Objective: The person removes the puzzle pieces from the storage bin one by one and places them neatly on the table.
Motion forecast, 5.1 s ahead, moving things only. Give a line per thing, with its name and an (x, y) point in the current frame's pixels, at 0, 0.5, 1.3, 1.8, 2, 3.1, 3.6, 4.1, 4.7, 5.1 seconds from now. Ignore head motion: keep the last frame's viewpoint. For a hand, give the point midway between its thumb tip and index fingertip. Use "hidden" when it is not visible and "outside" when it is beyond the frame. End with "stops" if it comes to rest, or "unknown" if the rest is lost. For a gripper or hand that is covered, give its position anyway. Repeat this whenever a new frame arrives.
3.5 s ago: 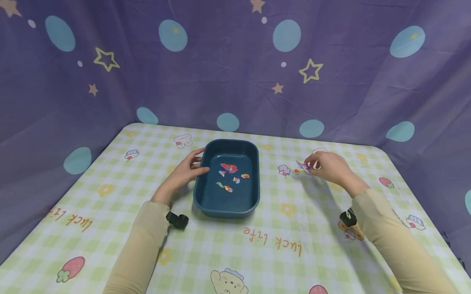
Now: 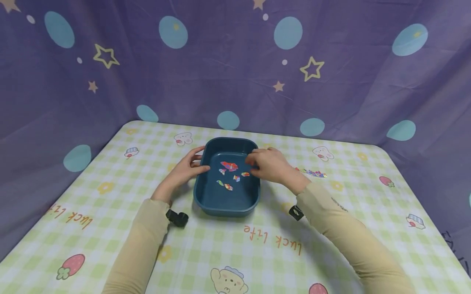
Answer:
yellow and red fish puzzle piece: (228, 187) (228, 187) (227, 186) (228, 186) (228, 186) (230, 185) (240, 176) (257, 171) (282, 169) (298, 169)
right hand: (242, 169) (227, 179) (223, 189) (221, 190) (222, 190) (228, 185) (239, 176) (255, 172) (279, 170) (294, 169)

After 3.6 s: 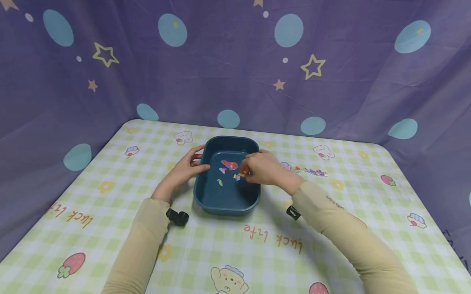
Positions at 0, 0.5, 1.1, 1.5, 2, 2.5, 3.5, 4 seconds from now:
yellow and red fish puzzle piece: (241, 175) (257, 170) (283, 168) (298, 168) (309, 169) (319, 170) (328, 173) (329, 174)
right hand: (239, 175) (255, 171) (279, 169) (295, 168) (305, 169) (314, 171) (325, 174) (326, 174)

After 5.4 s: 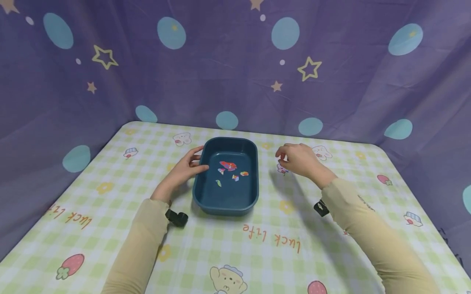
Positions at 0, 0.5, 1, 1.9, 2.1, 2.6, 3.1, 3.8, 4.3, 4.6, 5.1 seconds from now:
orange fish puzzle piece: (244, 173) (244, 173) (244, 173) hidden hidden hidden hidden (237, 171) (241, 163) (248, 157) (266, 154)
right hand: (273, 159) (248, 158) (236, 170) (237, 174) (237, 173) (236, 174) (235, 174) (233, 171) (237, 164) (243, 158) (260, 154)

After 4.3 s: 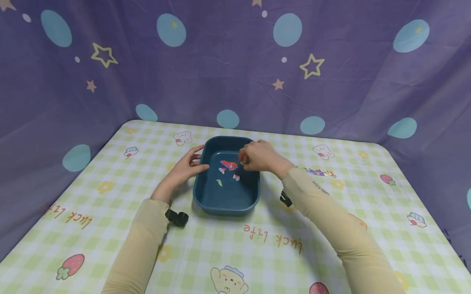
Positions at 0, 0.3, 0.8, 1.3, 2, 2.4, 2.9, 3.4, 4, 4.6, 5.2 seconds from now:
orange fish puzzle piece: (242, 163) (250, 156) (267, 154) (288, 158) (305, 163) (318, 166) (332, 171) (338, 173) stops
right hand: (238, 164) (244, 157) (262, 153) (282, 157) (299, 163) (312, 167) (326, 171) (332, 173) (331, 171) (323, 163) (288, 159)

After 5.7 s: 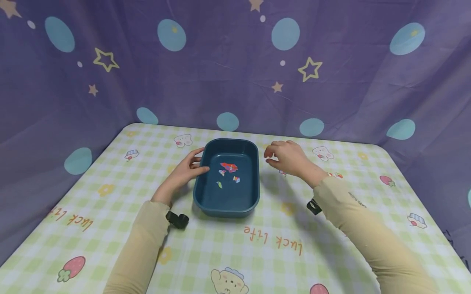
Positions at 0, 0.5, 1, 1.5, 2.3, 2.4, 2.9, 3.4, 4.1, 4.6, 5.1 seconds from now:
small striped fish puzzle piece: (236, 179) (236, 179) (236, 179) (236, 179) (235, 177) (235, 178) (234, 175) (241, 169) (257, 161) (282, 162) (307, 168)
right hand: (261, 160) (238, 166) (229, 175) (229, 178) (230, 179) (230, 179) (231, 177) (238, 169) (252, 160) (278, 162) (302, 169)

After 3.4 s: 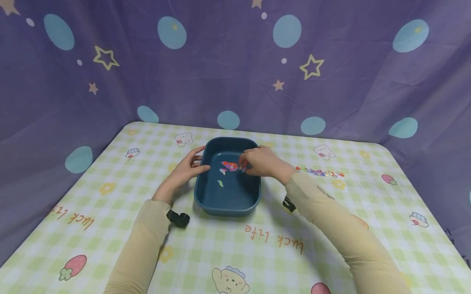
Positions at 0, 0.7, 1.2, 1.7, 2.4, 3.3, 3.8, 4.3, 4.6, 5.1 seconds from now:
small striped fish puzzle piece: (242, 168) (258, 160) (284, 161) (308, 167) (329, 172) (341, 174) (345, 174) stops
right hand: (239, 168) (253, 159) (279, 161) (303, 168) (323, 173) (336, 175) (339, 174) (341, 175) (342, 175) (322, 170)

